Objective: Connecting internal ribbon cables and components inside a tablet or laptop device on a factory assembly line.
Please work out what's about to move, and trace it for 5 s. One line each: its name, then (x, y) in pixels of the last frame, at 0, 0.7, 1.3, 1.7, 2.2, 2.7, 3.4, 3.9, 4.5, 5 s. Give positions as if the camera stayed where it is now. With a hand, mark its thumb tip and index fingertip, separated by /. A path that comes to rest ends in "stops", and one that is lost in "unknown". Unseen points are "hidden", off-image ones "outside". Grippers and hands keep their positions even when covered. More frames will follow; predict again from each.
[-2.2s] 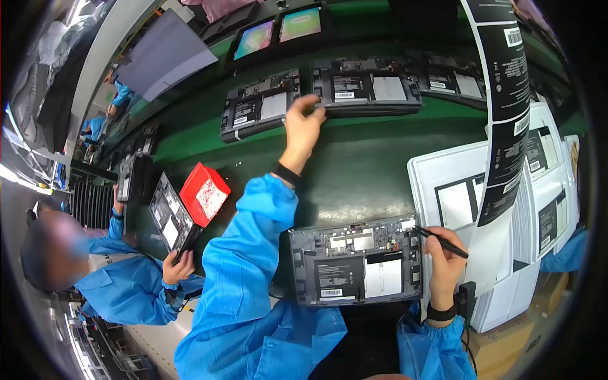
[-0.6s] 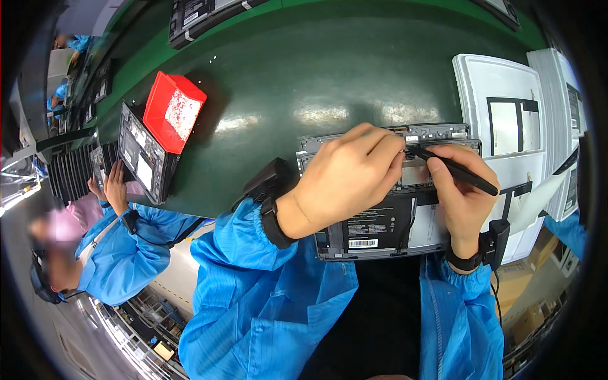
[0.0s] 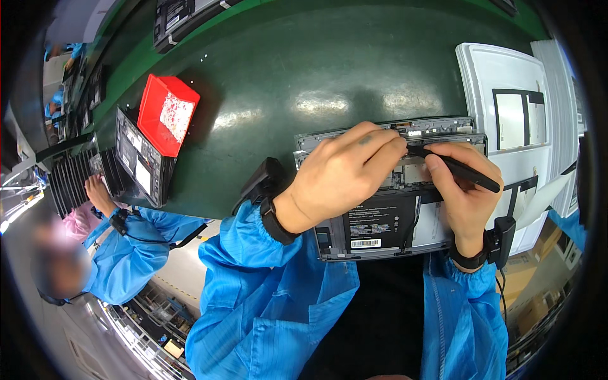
black tweezers: (460, 168) (464, 166) (468, 164) (467, 162) (468, 158) (471, 158) (467, 158) (470, 158) (449, 168) (459, 165)
left hand: (387, 158)/(397, 141) (382, 158)/(392, 145) (231, 122)/(217, 102) (394, 157)/(401, 140) (398, 156)/(399, 144) (397, 152)/(399, 141) (395, 144)/(395, 133) (385, 172)/(410, 145) (373, 173)/(398, 152) (370, 170)/(398, 150)
right hand: (429, 159)/(433, 146) (434, 161)/(439, 148) (443, 156)/(445, 146) (443, 155)/(447, 143) (441, 152)/(443, 141) (444, 151)/(445, 140) (440, 149)/(441, 139) (444, 151)/(446, 143) (422, 159)/(426, 146) (432, 157)/(432, 147)

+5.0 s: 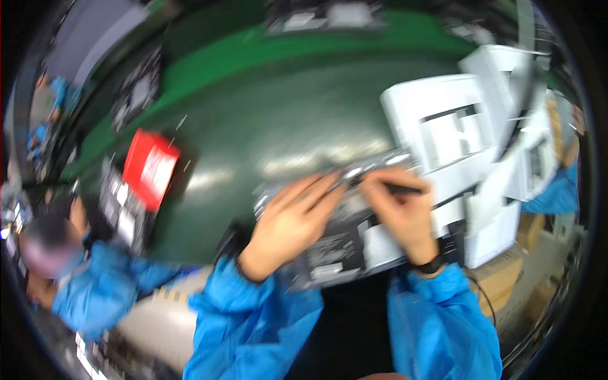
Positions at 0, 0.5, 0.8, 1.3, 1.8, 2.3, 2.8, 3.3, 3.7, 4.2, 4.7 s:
black tweezers: (391, 187) (415, 198) (428, 189) (428, 126) (410, 147) (417, 142) (418, 139) (498, 177) (423, 193) (396, 210) (388, 211)
open tablet with exposed battery: (344, 228) (347, 223) (358, 227) (198, 116) (171, 62) (164, 91) stops
open tablet with exposed battery: (325, 15) (325, 15) (325, 15) (325, 15) (325, 15) (289, 20) (305, 23) (325, 177) (348, 240) stops
left hand: (320, 209)/(338, 188) (260, 236)/(257, 219) (261, 241)/(249, 213) (130, 132)/(129, 116) (149, 64)/(137, 52) (262, 13)/(228, 20) (272, 8)/(242, 13) (254, 182)/(225, 134) (302, 218)/(286, 187) (340, 207)/(344, 196) (336, 211)/(338, 198)
right hand: (367, 187)/(366, 179) (393, 201)/(392, 190) (412, 190)/(409, 179) (413, 129)/(412, 123) (395, 152)/(395, 141) (399, 146)/(400, 136) (398, 143)/(399, 136) (503, 181)/(492, 160) (404, 195)/(405, 182) (372, 211)/(375, 196) (362, 213)/(366, 199)

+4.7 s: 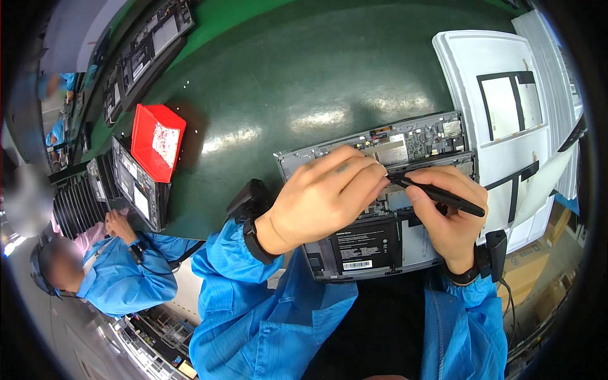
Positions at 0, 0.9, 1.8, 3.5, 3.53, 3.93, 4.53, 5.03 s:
black tweezers: (440, 195) (436, 194) (457, 188) (452, 180) (452, 181) (443, 191) (440, 199) (434, 200)
left hand: (376, 185)/(379, 170) (373, 187)/(378, 171) (328, 176)/(323, 152) (371, 197)/(388, 178) (370, 198)/(387, 178) (361, 200)/(380, 179) stops
right hand: (408, 193)/(415, 174) (405, 192)/(408, 176) (430, 183)/(432, 168) (424, 177)/(425, 164) (425, 177)/(426, 164) (415, 188)/(419, 172) (411, 193)/(414, 178) (409, 191)/(411, 177)

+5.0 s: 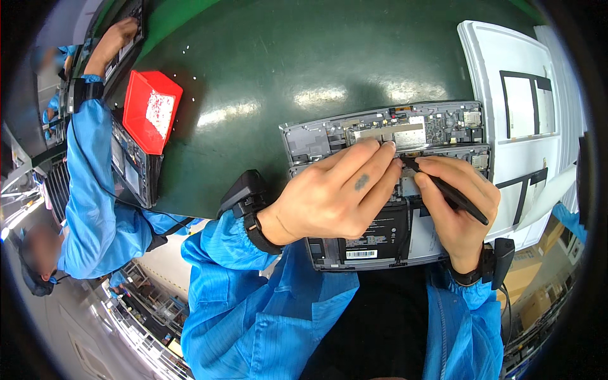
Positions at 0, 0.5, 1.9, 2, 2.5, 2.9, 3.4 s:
black tweezers: (448, 191) (467, 173) (517, 166) (519, 163) (518, 160) (530, 161) (531, 152)
open tablet with exposed battery: hidden hidden outside outside outside (362, 71) (379, 182)
left hand: (365, 185)/(391, 163) (360, 183)/(383, 161) outside outside outside (235, 123)/(247, 96) (361, 135)/(344, 109)
right hand: (422, 178)/(427, 163) (445, 170)/(447, 156) (504, 156)/(507, 144) (506, 155)/(508, 143) (505, 152)/(507, 140) (520, 151)/(520, 136) (515, 139)/(510, 115)

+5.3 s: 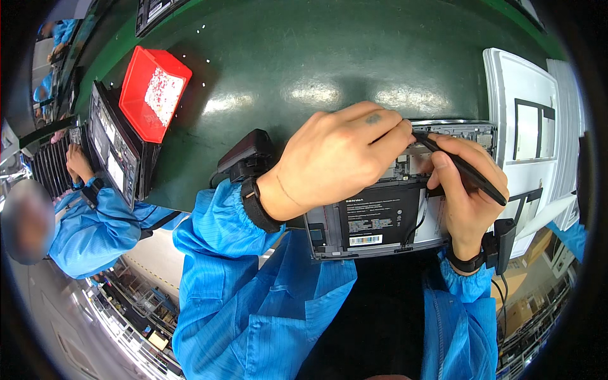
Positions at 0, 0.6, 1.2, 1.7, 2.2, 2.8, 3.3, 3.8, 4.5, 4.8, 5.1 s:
black tweezers: (462, 168) (488, 183) (473, 159) (470, 159) (474, 155) (474, 148) (476, 150) (476, 151) (477, 152) (462, 161) (462, 158)
left hand: (391, 146)/(399, 131) (369, 146)/(384, 134) (399, 142)/(404, 123) (397, 144)/(402, 128) (399, 143)/(402, 131) (401, 141)/(398, 127) (403, 131)/(389, 123) (399, 132)/(392, 124) (379, 156)/(410, 133) (377, 162)/(401, 139) (379, 160)/(397, 140)
right hand: (433, 157)/(439, 137) (458, 177)/(463, 156) (450, 153)/(454, 136) (446, 153)/(449, 135) (450, 147)/(450, 133) (447, 139)/(446, 127) (450, 138)/(449, 127) unknown

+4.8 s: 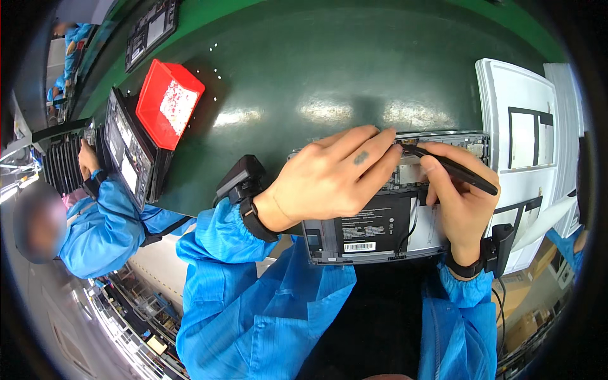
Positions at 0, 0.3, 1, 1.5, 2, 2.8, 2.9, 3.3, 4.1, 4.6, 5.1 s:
black tweezers: (452, 168) (452, 166) (463, 164) (501, 209) (517, 193) (509, 189) (510, 189) (535, 222) (485, 176) (465, 176) (471, 177)
open tablet with exposed battery: hidden hidden hidden outside outside outside outside (375, 77) (403, 201) stops
left hand: (371, 171)/(392, 149) (373, 169)/(389, 150) (358, 168)/(382, 147) (302, 232)/(294, 190) outside outside outside (244, 73)/(262, 69) (417, 149)/(420, 134) (395, 152)/(407, 141) (395, 153)/(410, 140)
right hand: (424, 163)/(428, 143) (421, 162)/(424, 144) (439, 160)/(443, 142) (483, 211)/(485, 194) (504, 184)/(510, 171) (493, 182)/(497, 171) (495, 182)/(498, 171) (529, 220)/(533, 200) (462, 172)/(469, 149) (438, 164)/(446, 149) (442, 166)/(448, 151)

